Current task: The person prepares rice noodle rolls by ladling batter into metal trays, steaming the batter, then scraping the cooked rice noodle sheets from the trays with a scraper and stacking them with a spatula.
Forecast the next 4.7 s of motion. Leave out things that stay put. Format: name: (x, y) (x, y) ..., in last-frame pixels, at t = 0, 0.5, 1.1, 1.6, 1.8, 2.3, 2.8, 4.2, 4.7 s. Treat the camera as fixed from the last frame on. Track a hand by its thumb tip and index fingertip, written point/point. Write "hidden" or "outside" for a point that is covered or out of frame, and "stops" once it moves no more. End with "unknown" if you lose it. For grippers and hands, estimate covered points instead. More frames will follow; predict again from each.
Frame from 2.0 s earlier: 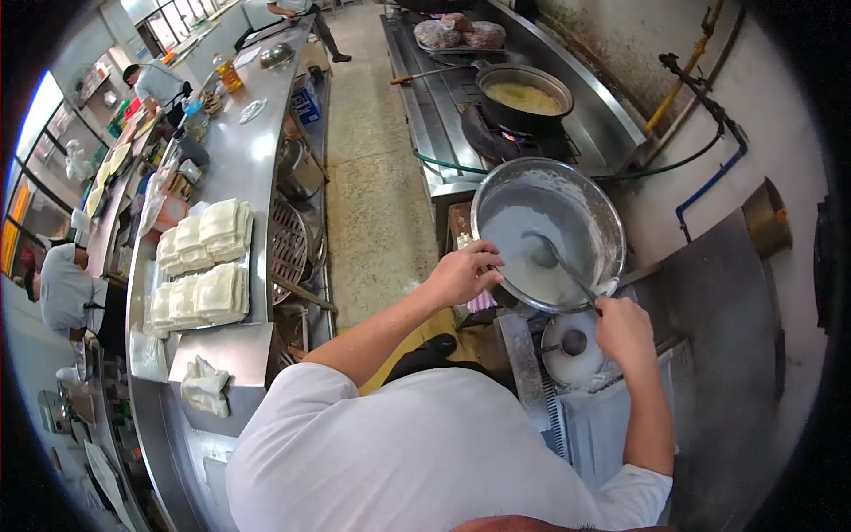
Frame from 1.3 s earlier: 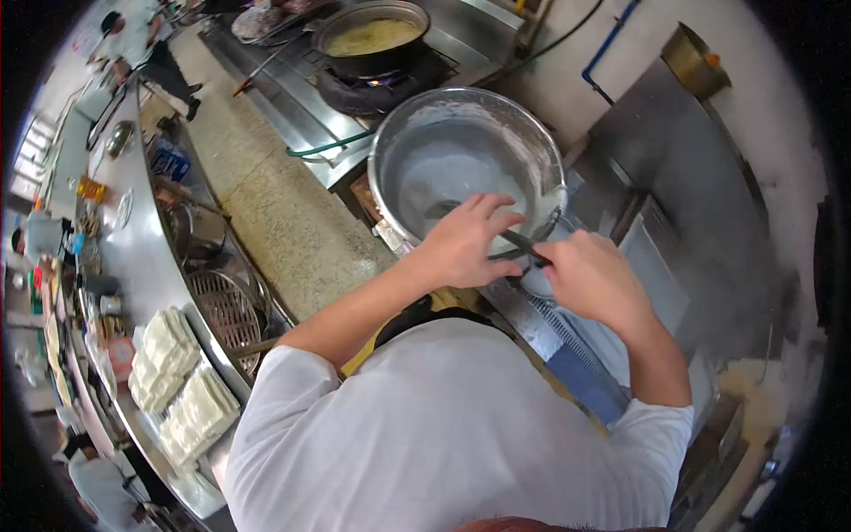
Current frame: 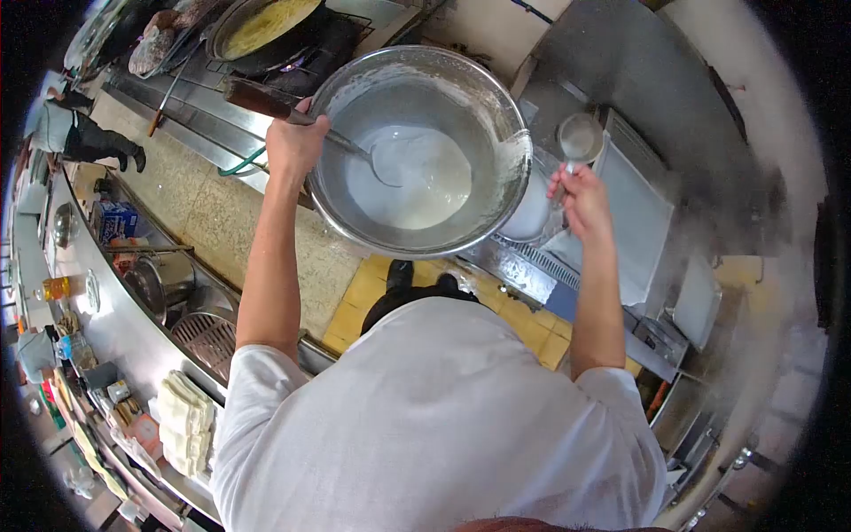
long ladle with wooden handle: (324, 134) (309, 156) (310, 151) (304, 127) (310, 123) (388, 204) stops
small metal measuring cup: (580, 137) (424, 145) (428, 184) (395, 186) (424, 157) (600, 178) (650, 228) (653, 234) (674, 210)
left hand: (323, 117)/(308, 101) (315, 147)/(299, 131) (317, 144)/(302, 125) (318, 120)/(306, 104) (319, 113)/(305, 99) (272, 124)/(233, 116) (557, 201)/(567, 188) (571, 247)/(576, 241) (609, 259)/(610, 248)
right hand: (559, 173)/(555, 167) (447, 148)/(447, 147) (447, 191)/(446, 195) (435, 192)/(431, 199) (472, 177)/(465, 183) (630, 217)/(623, 218) (653, 249)/(651, 255) (651, 254)/(650, 253) (668, 241)/(671, 228)

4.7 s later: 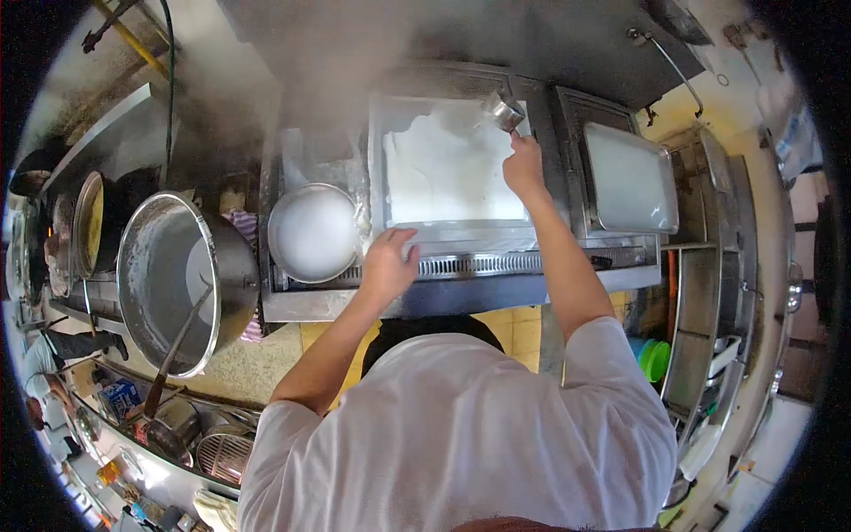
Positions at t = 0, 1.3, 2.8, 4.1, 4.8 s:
small metal measuring cup: (503, 112) (512, 151) (313, 254) stops
steel steamer lid: hidden hidden (334, 523) (360, 374) (466, 151)
yellowish rag: hidden hidden outside (349, 474) (467, 103)
left hand: (414, 246)/(411, 232) (339, 259)/(332, 258) outside (367, 496)/(333, 510) (478, 95)/(461, 77)
right hand: (516, 155)/(513, 135) (534, 193)/(523, 169) (356, 246)/(355, 243) (622, 244)/(625, 231) (580, 397)/(585, 394)

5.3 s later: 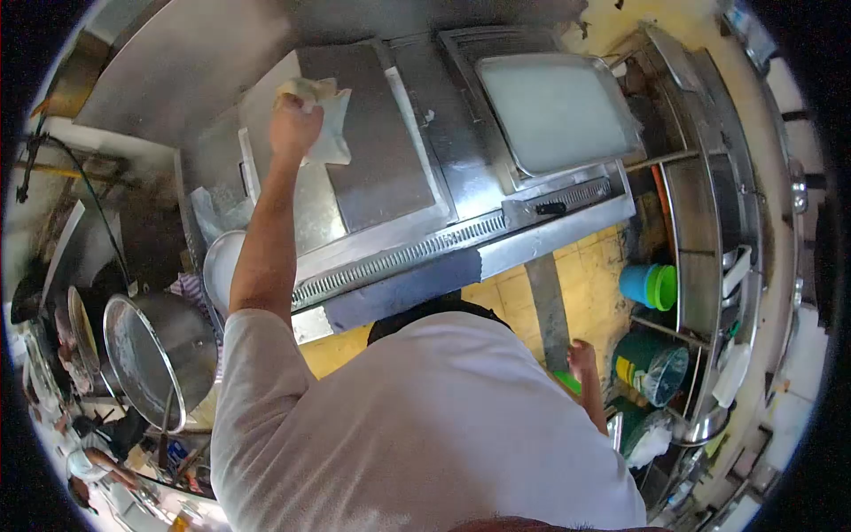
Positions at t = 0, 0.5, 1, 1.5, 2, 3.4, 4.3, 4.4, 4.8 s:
yellowish rag: (319, 117) (298, 129) (297, 136) (306, 124) stops
white steaming cloth: (451, 507) (451, 507) (451, 507) (451, 507) (451, 507) (460, 491) (457, 492) (453, 487) (445, 467)
left hand: (317, 106)/(298, 97) (335, 282)/(317, 272) (304, 357)/(296, 352) (353, 335)/(342, 328) (453, 329)/(439, 322) (500, 484)/(504, 486) (503, 505)/(502, 502) (501, 500)/(500, 493) (489, 491)/(491, 479)
right hand: (567, 344)/(566, 341) (408, 151)/(407, 129) (294, 116)/(299, 94) (363, 104)/(363, 95) (538, 116)/(544, 127) (449, 461)/(424, 469) (421, 517)/(422, 517) (407, 509)/(408, 508) (374, 456)/(376, 457)

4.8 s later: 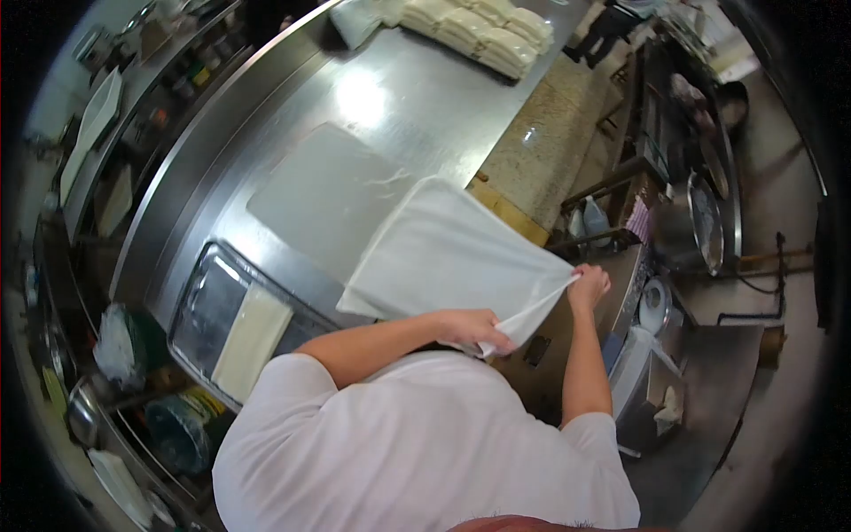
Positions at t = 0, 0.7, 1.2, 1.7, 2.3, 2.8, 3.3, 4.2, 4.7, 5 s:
white steaming cloth: (449, 263) (483, 350) (496, 449) (600, 531) (560, 519) (553, 513) (558, 501) (576, 525) (571, 528) (586, 513)
left hand: (510, 347)/(502, 352) (503, 346)/(514, 344) (544, 520)/(548, 518) (657, 529)/(675, 521) (568, 511)/(568, 504) (565, 502)/(564, 499) (563, 502)/(563, 500) outside outside (637, 526)/(639, 527)
right hand: (578, 276)/(574, 274) (519, 426)/(521, 416) (509, 483)/(525, 471) outside outside outside outside outside outside outside

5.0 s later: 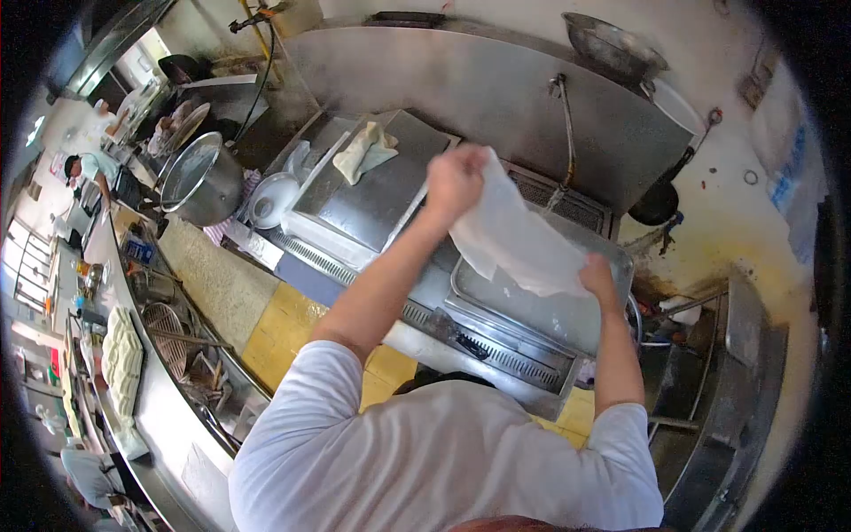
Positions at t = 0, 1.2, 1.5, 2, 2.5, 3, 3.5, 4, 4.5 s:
white steaming cloth: (512, 237) (530, 287) (533, 271) (530, 265) (520, 252) (512, 240) (507, 238) (499, 230) (499, 232)
left hand: (484, 165)/(489, 157) (510, 277)/(501, 274) (554, 211)/(552, 211) (537, 203)/(531, 202) (531, 191)/(530, 188) (514, 168)/(512, 164) (502, 163)/(501, 155) (478, 153)/(479, 146) (485, 157)/(489, 153)
right hand: (578, 260)/(574, 250) (566, 302)/(567, 302) (553, 235)/(548, 228) (537, 238)/(533, 234) (534, 249)/(533, 242) (547, 242)/(545, 242) (546, 233)/(546, 224) (549, 232)/(548, 230) (561, 244)/(559, 242)

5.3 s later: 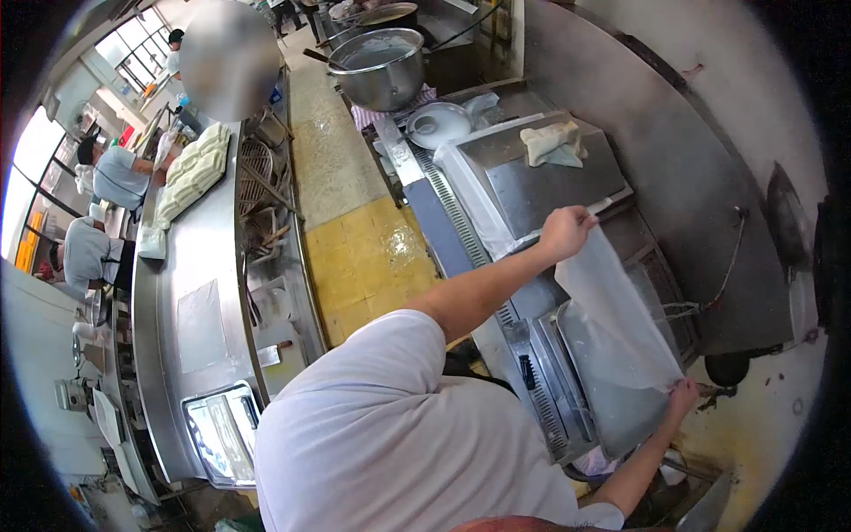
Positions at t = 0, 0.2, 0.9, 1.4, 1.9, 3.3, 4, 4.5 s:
white steaming cloth: (617, 313) (623, 340) (639, 315) (633, 312) (617, 328) (607, 329) (641, 343) (599, 369)
left hand: (598, 224)/(591, 224) (623, 272)/(619, 256) (694, 270)/(694, 265) (680, 268)/(682, 265) (645, 288)/(648, 283) (641, 333)/(650, 321) (722, 307)/(726, 300) (602, 335)/(602, 331)
right hand: (679, 377)/(678, 372) (677, 334)/(674, 335) (650, 354)/(646, 350) (644, 349)/(642, 349) (629, 367)/(628, 368) (655, 340)/(656, 336) (668, 351)/(666, 347) (623, 369)/(624, 369)

